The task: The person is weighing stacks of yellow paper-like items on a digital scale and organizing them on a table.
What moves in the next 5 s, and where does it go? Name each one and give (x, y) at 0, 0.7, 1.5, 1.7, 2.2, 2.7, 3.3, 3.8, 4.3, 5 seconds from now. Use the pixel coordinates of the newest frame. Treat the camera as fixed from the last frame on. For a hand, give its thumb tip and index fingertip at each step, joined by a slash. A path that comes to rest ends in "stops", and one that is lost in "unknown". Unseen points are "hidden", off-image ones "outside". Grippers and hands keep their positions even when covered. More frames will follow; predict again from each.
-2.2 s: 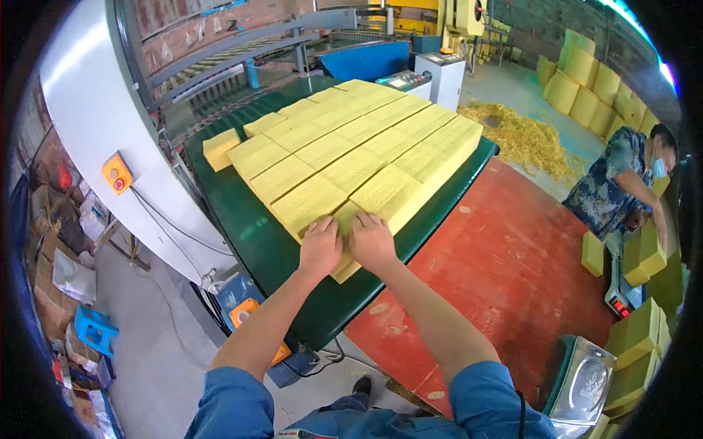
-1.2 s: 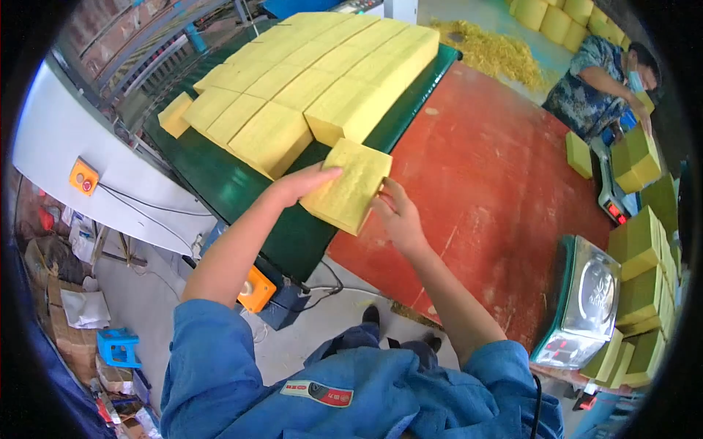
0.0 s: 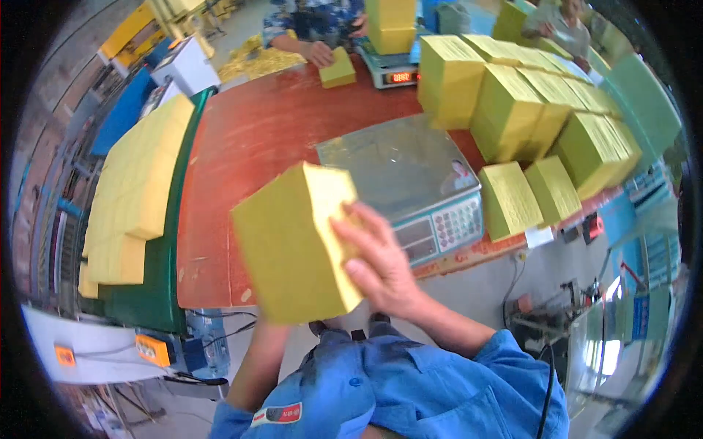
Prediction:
yellow paper stack: (299, 241) (368, 159) (315, 180) stops
yellow paper stack: (145, 217) (145, 217) (145, 217) (145, 217) (145, 217) (159, 218) (160, 214) (161, 217) (186, 286) (184, 292)
teal digital scale: (404, 187) (404, 187) (359, 210) (302, 220) (264, 223) stops
left hand: (255, 262)/(276, 242) (322, 223)/(327, 214) (282, 210)/(299, 208) (241, 216)/(259, 212) (189, 201)/(190, 197) (144, 195)/(140, 198) (153, 187)/(153, 186) (154, 196)/(162, 202) (206, 273)/(217, 263) (178, 308)/(192, 306)
right hand: (345, 266)/(337, 225) (384, 157)/(380, 134) (402, 169)/(414, 178) (358, 177)/(365, 190) (342, 161)/(356, 151) (177, 254)/(166, 233) (200, 271)/(196, 256) (197, 279)/(195, 268) (182, 266)/(176, 236) (191, 283)/(193, 266)

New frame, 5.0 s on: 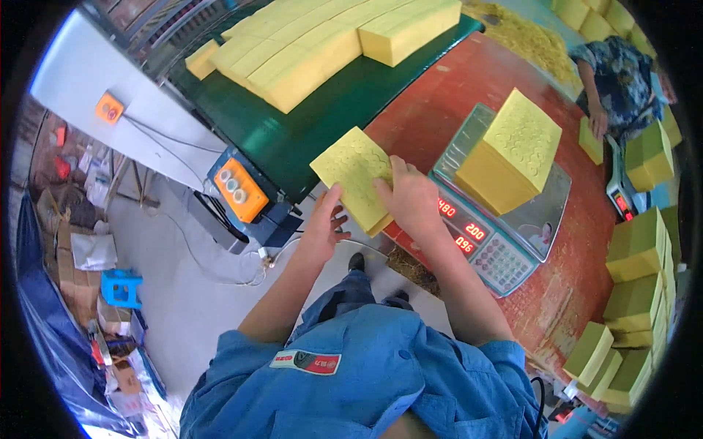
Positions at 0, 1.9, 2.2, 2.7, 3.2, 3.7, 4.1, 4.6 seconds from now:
yellow paper stack: (511, 151) (511, 151) (511, 151) (511, 151) (502, 180) (502, 169) stops
yellow paper stack: (355, 179) (543, 116) stops
left hand: (333, 189)/(336, 190) (535, 64)/(532, 85) (537, 65)/(528, 84) (511, 59)/(511, 79) (507, 80)/(526, 107) (348, 164)/(379, 175) (362, 187)/(394, 202) (371, 197)/(402, 213)
right hand: (378, 182)/(395, 169) (569, 146)/(555, 139) (565, 148)/(552, 140) (559, 156)/(548, 150) (567, 149)/(545, 142) (552, 302)/(545, 266) (546, 303)/(536, 265) (540, 296)/(526, 263)

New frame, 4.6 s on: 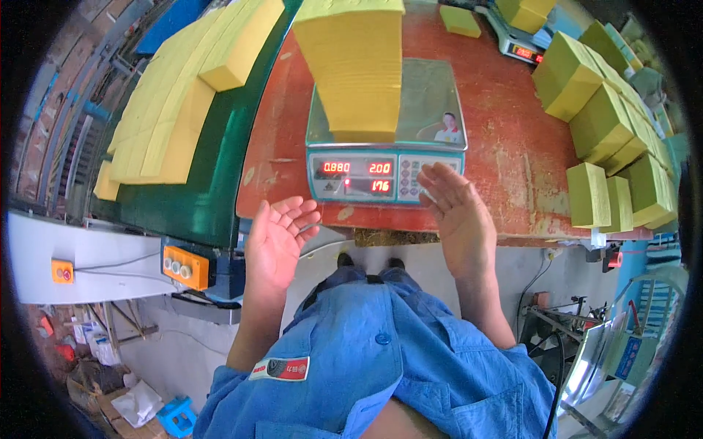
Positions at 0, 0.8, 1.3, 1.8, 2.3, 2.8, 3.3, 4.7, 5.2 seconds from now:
thin sheaf of yellow paper: hidden (595, 194) (595, 194) (598, 193) (597, 194) (593, 220) (556, 189) (362, 7) (363, 8)
left hand: (261, 206)/(296, 201) (355, 178)/(375, 191) (522, 206)/(525, 216) (589, 224)/(593, 214) (588, 218)/(590, 215) (585, 232)/(590, 214) (538, 181)/(535, 188) outside/(311, 10) outside/(313, 15)
right hand: (470, 183)/(437, 165) (447, 201)/(421, 187) (555, 232)/(539, 216) (605, 247)/(602, 235) (602, 234)/(601, 225) (594, 239)/(589, 231) (576, 216)/(571, 202) (402, 1)/outside (412, 3)/outside

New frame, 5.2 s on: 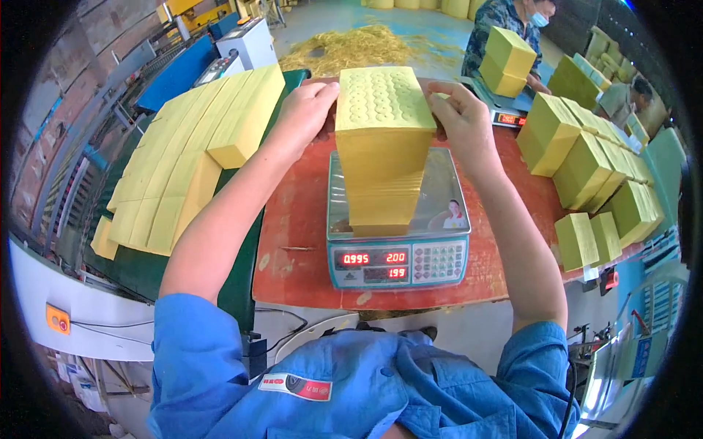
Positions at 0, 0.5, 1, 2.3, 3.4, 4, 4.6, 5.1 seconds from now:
left hand: (338, 84)/(340, 108) (342, 84)/(340, 111) (339, 87)/(337, 110) (392, 111)/(362, 69) (408, 143)/(388, 88) (307, 134)/(307, 116) (330, 97)/(342, 70) (291, 55)/(286, 49)
right hand: (432, 101)/(429, 92) (430, 99)/(424, 80) (427, 92)/(421, 76) (468, 226)/(456, 212) (463, 237)/(452, 224) (449, 222)/(437, 211) (465, 225)/(455, 212) (500, 242)/(490, 229)

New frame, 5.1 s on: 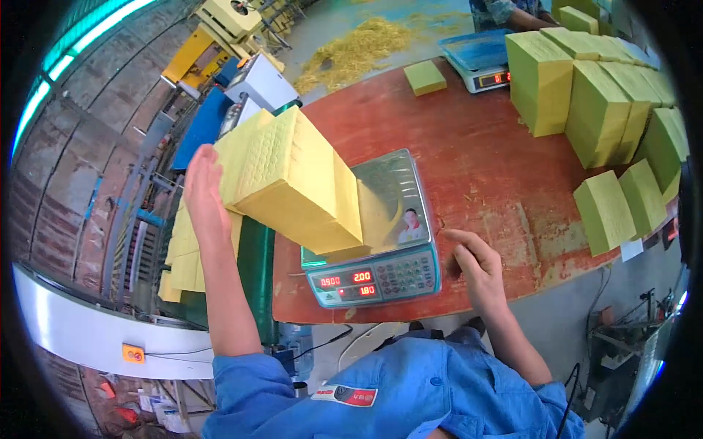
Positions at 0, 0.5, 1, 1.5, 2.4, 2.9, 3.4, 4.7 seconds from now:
yellow paper stack: (330, 223) (330, 223) (330, 223) (357, 252) (505, 202) (499, 144) (505, 142) hidden
yellow paper stack: (286, 181) (292, 187) (294, 181) (320, 205) (471, 168) (473, 103) (493, 101) hidden
thin sheaf of yellow paper: (264, 157) (264, 157) (267, 158) (291, 185) (457, 149) (464, 77) (492, 76) hidden
left hand: (196, 159)/(202, 146) (232, 158)/(265, 146) (244, 152)/(270, 149) (271, 174)/(300, 175) (437, 129)/(454, 145) (461, 80)/(473, 95) (485, 70)/(489, 87) (237, 205)/(235, 204)
right hand: (457, 249)/(446, 235) (333, 152)/(336, 123) (339, 143)/(342, 133) (367, 174)/(364, 167) (520, 197)/(504, 193) (522, 122)/(516, 124) (507, 161)/(505, 161) (259, 199)/(253, 188)

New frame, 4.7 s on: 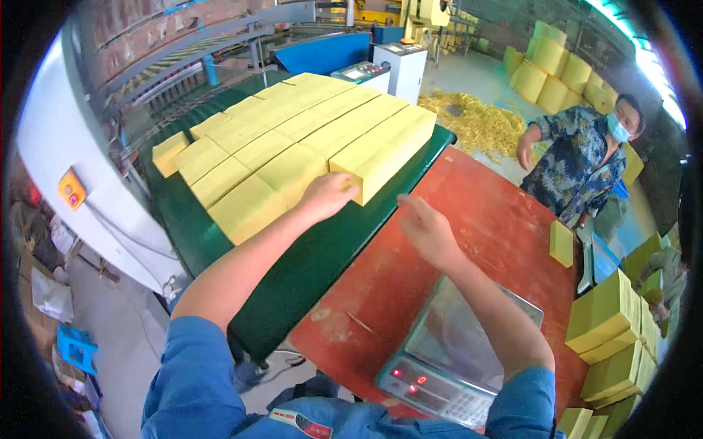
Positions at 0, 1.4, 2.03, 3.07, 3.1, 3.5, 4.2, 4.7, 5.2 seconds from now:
teal digital scale: (461, 357) (461, 357) (461, 357) (461, 357) (461, 357) (461, 357) (461, 357) (468, 349) (516, 368)
left hand: (356, 188)/(346, 179) (245, 239)/(246, 245) (211, 367)/(204, 351) (212, 368)/(209, 351) (213, 369)/(209, 351) (211, 369)/(208, 349) (199, 365)/(200, 349) (384, 317)/(391, 294) (466, 229)/(448, 194)
right hand: (402, 221)/(403, 201) (363, 179)/(358, 166) (235, 365)/(213, 349) (221, 367)/(212, 353) (221, 367)/(212, 353) (220, 367)/(210, 351) (289, 356)/(290, 350) (401, 309)/(413, 309) (462, 357)/(473, 358)

